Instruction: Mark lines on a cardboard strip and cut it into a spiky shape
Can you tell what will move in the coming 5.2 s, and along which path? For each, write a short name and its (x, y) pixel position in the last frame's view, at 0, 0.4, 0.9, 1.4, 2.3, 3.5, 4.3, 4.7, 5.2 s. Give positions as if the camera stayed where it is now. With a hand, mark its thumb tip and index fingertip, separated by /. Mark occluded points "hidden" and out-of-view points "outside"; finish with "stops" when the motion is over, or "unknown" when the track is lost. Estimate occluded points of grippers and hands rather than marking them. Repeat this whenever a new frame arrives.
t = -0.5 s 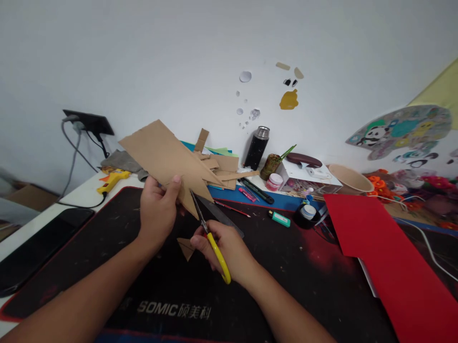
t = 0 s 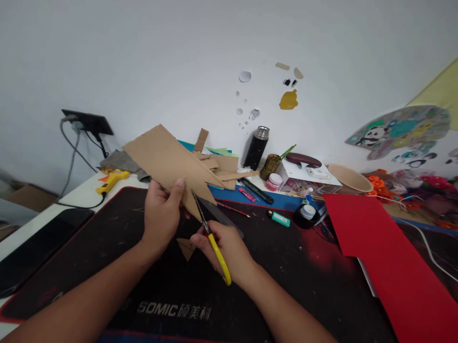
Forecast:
spiky brown cardboard strip: (172, 166) (161, 159) (165, 162) (172, 166) (211, 190) (226, 182) (211, 173) (202, 165) (200, 170)
scissors with yellow and red handles: (210, 236) (208, 239) (210, 236) (210, 236) (236, 225) (244, 217) (239, 219) (234, 221) (232, 224)
left hand: (185, 178)/(175, 182) (173, 169)/(163, 173) (179, 172)/(171, 175) (178, 172)/(171, 174) (210, 192)/(207, 194) (215, 208)/(214, 201) (208, 197)/(203, 197) (203, 188)/(196, 190) (199, 188)/(192, 190)
right hand: (188, 239)/(197, 243) (186, 242)/(195, 247) (186, 238)/(197, 245) (186, 238)/(196, 245) (220, 203)/(226, 220) (230, 197)/(235, 212) (225, 200)/(228, 218) (216, 208)/(219, 216) (214, 212)/(215, 219)

